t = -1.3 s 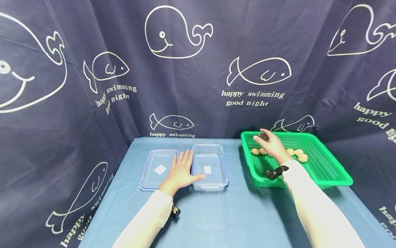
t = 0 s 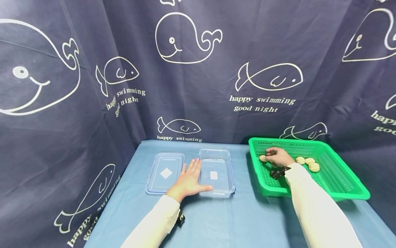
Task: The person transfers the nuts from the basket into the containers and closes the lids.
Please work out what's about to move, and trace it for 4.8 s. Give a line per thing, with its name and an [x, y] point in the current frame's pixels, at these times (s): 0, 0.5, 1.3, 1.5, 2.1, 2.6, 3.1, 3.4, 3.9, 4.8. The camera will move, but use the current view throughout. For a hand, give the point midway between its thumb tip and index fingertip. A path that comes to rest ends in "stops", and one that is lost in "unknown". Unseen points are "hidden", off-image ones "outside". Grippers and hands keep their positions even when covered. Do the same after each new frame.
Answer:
pale walnut: [262, 158] [263, 159] [265, 151] [265, 150] [261, 143] [250, 140] [237, 139] [228, 142] [219, 148] [225, 181]
right hand: [269, 154] [268, 160] [269, 153] [271, 151] [266, 143] [255, 140] [241, 139] [232, 142] [222, 148] [224, 143]

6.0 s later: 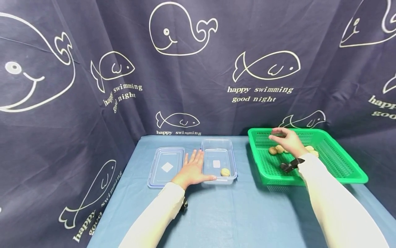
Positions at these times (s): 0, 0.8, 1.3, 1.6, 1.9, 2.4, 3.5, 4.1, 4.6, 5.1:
brown walnut: [273, 150] [273, 150] [273, 150] [272, 152] [270, 153] [270, 149] [262, 141] [251, 141] [240, 141] [229, 144]
right hand: [275, 134] [278, 142] [278, 147] [277, 152] [276, 153] [275, 150] [267, 141] [255, 139] [245, 140] [236, 143]

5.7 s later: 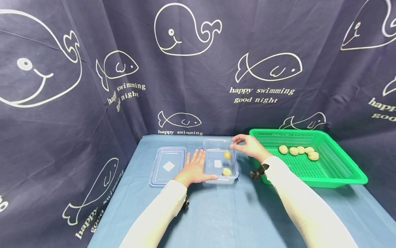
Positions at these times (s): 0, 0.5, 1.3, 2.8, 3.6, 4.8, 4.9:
pale walnut: [283, 149] [283, 149] [283, 149] [281, 151] [281, 154] [267, 139] [265, 139]
right hand: [236, 144] [254, 135] [285, 135] [287, 149] [287, 153] [273, 136] [271, 136]

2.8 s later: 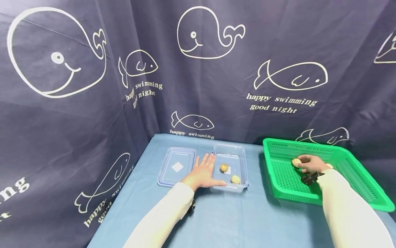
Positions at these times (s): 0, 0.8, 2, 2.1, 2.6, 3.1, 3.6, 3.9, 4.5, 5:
pale walnut: [296, 163] [297, 166] [284, 149] [282, 149] [267, 152] [251, 154] [228, 174] stops
right hand: [303, 162] [302, 165] [289, 147] [287, 146] [271, 149] [255, 152] [257, 149] [276, 146] [313, 146] [340, 155]

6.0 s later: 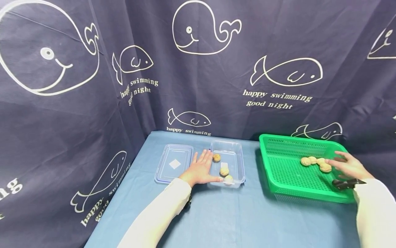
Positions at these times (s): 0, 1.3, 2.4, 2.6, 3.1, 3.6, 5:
pale walnut: [325, 167] [319, 168] [309, 160] [307, 159] [296, 153] [282, 145] [229, 171]
right hand: [338, 157] [325, 168] unknown

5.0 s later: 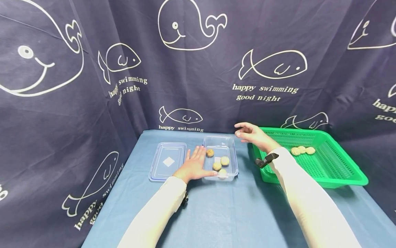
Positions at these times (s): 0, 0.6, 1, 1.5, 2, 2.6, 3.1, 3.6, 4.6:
pale walnut: [295, 151] [295, 151] [295, 151] [295, 151] [295, 151] [292, 153] [295, 155] [290, 150] [268, 139]
right hand: [240, 131] [265, 130] [286, 132] [300, 138] [303, 139] [296, 149] [298, 154] [292, 148] [270, 137]

